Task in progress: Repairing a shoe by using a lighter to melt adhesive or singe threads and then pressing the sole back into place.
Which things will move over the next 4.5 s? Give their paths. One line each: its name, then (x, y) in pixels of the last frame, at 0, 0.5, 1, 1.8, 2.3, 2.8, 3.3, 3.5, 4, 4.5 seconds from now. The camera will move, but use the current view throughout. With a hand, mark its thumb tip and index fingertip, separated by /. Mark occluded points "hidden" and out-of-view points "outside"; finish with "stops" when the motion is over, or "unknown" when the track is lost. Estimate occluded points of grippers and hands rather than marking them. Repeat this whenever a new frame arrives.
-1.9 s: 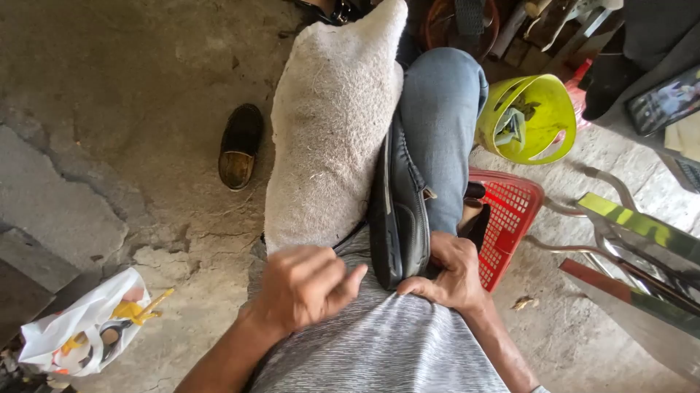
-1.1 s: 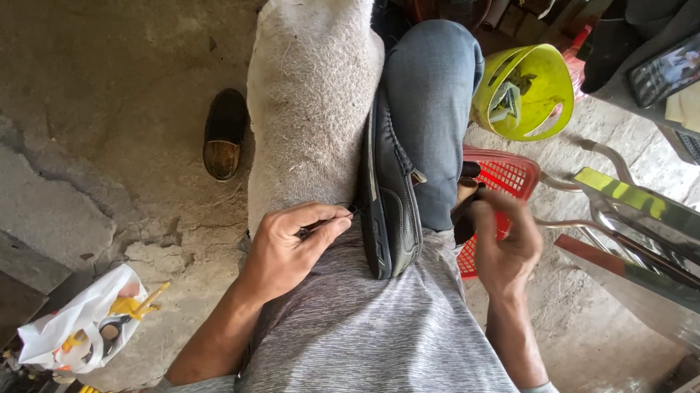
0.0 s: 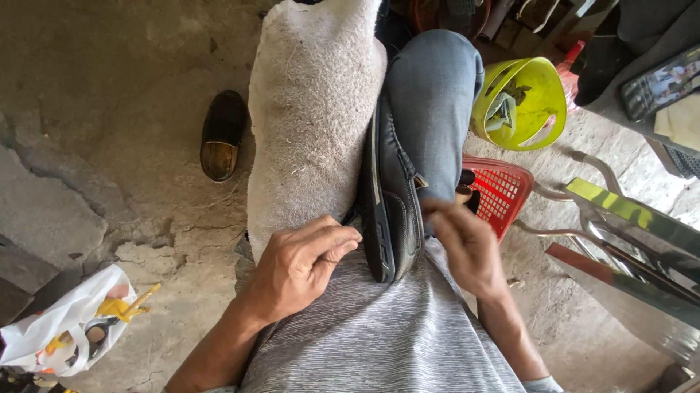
black leather loafer: (392, 192) (400, 189) (417, 180) (437, 181) (440, 186) (438, 188) (417, 189) (418, 190) (416, 177) (411, 184)
stitching awl: hidden hidden hidden (384, 235) (462, 234) (452, 231) (391, 231) (394, 232) (393, 229) (392, 225)
left hand: (352, 242)/(367, 239) (370, 229)/(386, 229) (393, 238)/(395, 227) (379, 256)/(396, 232) (425, 252)/(460, 236) (415, 250)/(451, 232) (355, 252)/(389, 229) (364, 254)/(394, 232) (371, 249)/(405, 225) (383, 230)/(395, 220)
right hand: (430, 220)/(419, 206) (433, 259)/(449, 281) (465, 270)/(435, 227) (491, 215)/(465, 206) (491, 218)/(465, 208) (488, 219)/(468, 215) (414, 264)/(410, 214) (416, 267)/(423, 253) (415, 261)/(429, 239) (412, 270)/(428, 238)

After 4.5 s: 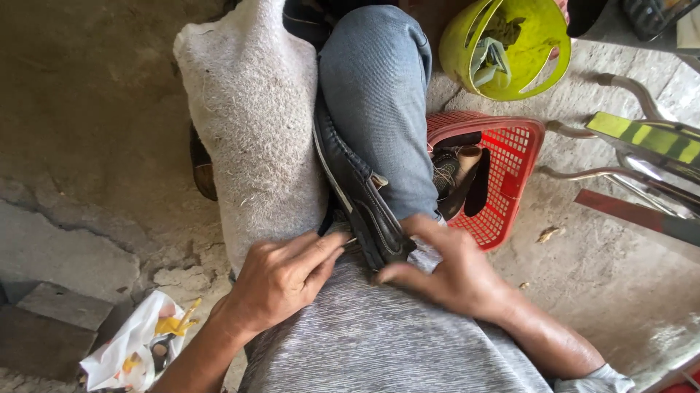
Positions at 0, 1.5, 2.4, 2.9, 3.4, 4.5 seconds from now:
black leather loafer: (362, 191) (352, 203) (364, 203) (348, 213) (329, 200) (357, 198)
stitching awl: (345, 243) (324, 246) (257, 271) (264, 274) (252, 307) (338, 358)
left hand: (337, 249)/(346, 238) (314, 252)/(322, 242) (288, 291)/(240, 293) (282, 281)/(269, 291) (284, 307)/(259, 321) (342, 311)/(320, 335)
right hand: (382, 280)/(398, 239) (373, 241)/(360, 231) (414, 238)/(406, 250) (410, 246)/(404, 230) (298, 262)/(298, 251) (355, 272)/(347, 227)

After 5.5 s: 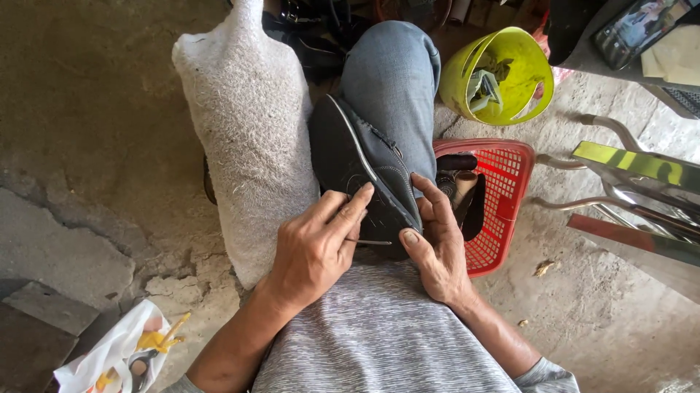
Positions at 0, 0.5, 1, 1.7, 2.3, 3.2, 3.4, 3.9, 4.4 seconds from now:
black leather loafer: (363, 175) (363, 177) (347, 161) (349, 183) (349, 182) (364, 187) (366, 187) stops
stitching awl: (365, 242) (325, 232) (306, 243) (327, 238) (337, 254) (312, 243) (307, 243) hidden hidden
left hand: (357, 216)/(375, 189) (357, 215)/(362, 214) (336, 230)/(340, 229) (321, 206)/(312, 196) (336, 210)/(353, 198) (339, 233)/(346, 235) (339, 232)/(346, 234) (353, 231)/(362, 233) (350, 234)/(362, 236)
right hand: (405, 233)/(413, 177) (388, 245)/(410, 183) (348, 231)/(339, 217) (355, 204)/(353, 199) (351, 207)/(346, 200) (398, 221)/(382, 198) (401, 222)/(416, 239) (481, 197)/(473, 213) (418, 216)/(409, 224)

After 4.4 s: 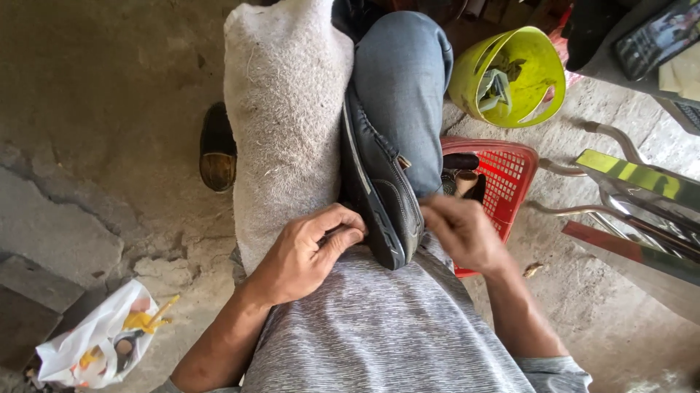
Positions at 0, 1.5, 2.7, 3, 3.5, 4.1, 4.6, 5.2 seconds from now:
black leather loafer: (382, 183) (387, 189) (427, 160) (392, 155) (408, 154) (448, 138) (374, 159) (375, 158)
blue lighter: hidden hidden hidden hidden hidden outside (271, 162) (332, 188)
left hand: (357, 232)/(368, 235) (397, 236)/(395, 239) outside unknown
right hand: (423, 216)/(414, 223) (398, 264)/(453, 185) (441, 209)/(477, 164) (409, 200)/(440, 152) (437, 206)/(451, 154) (493, 189)/(498, 125) (424, 176)/(446, 114) (417, 212)/(447, 197)

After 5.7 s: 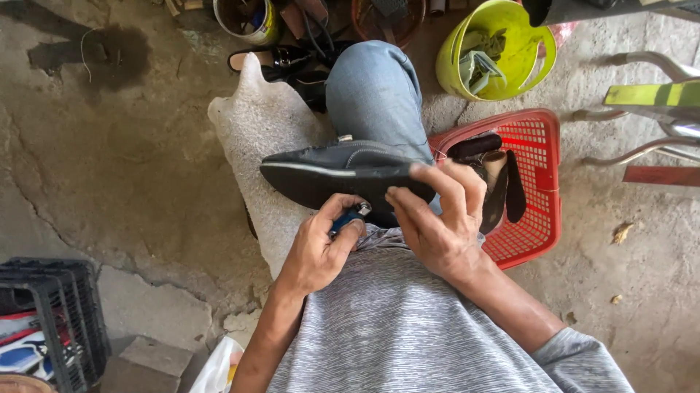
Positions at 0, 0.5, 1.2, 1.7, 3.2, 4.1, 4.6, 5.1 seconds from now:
black leather loafer: (348, 178) (352, 184) (357, 189) (357, 190) (298, 160) (335, 185) (339, 191) (361, 184)
stitching awl: hidden hidden hidden hidden (259, 245) (252, 244) (259, 243) (274, 236)
blue lighter: (349, 217) (369, 221) (372, 218) (376, 218) (294, 223) hidden hidden hidden
left hand: (360, 220)/(368, 205) (360, 207)/(366, 241) (363, 213)/(367, 245) (368, 207)/(372, 241) (314, 219)/(293, 183) (293, 221)/(303, 198) (300, 224)/(316, 201) (314, 218)/(331, 195)
right hand: (395, 195)/(392, 191) (389, 216)/(395, 214) (387, 225)/(395, 225) (403, 227)/(405, 226) (380, 225)/(362, 194) (385, 242)/(370, 236) (495, 208)/(490, 215) (408, 234)/(401, 218)

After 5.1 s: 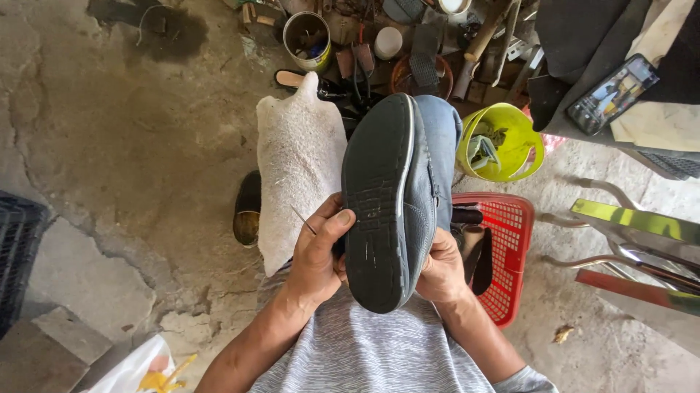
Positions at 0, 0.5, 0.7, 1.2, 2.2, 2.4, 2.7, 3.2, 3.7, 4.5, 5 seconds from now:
black leather loafer: (388, 202) (400, 199) (400, 201) (437, 209) (431, 172) (425, 172) (421, 174) (432, 173) (434, 175) (436, 176) (423, 176)
stitching awl: (305, 222) (317, 219) (315, 219) (368, 193) (364, 225) (360, 207) (355, 184) (356, 173) (362, 173) (357, 176) hidden
blue lighter: hidden hidden hidden (357, 205) (374, 230) (374, 225) (375, 217) (375, 206) (376, 197) (373, 194) (354, 200)
left hand: (348, 215)/(364, 202) (357, 208)/(371, 196) (358, 203)/(371, 190) (389, 198)/(383, 181) (362, 230)/(372, 223) (367, 207)/(366, 222) (371, 187)/(361, 215) (378, 177)/(370, 205) (378, 178)/(381, 204) (369, 179)/(374, 202) (378, 211)/(366, 184)
right hand: (413, 259)/(407, 245) (415, 257)/(414, 263) (413, 258)/(411, 264) (414, 241)/(410, 233) (390, 217)/(392, 211) (391, 219)/(389, 216) (387, 216)/(388, 214) (386, 214)/(391, 214) (388, 218)/(393, 218) (392, 223)/(395, 225) (406, 231)/(408, 227)

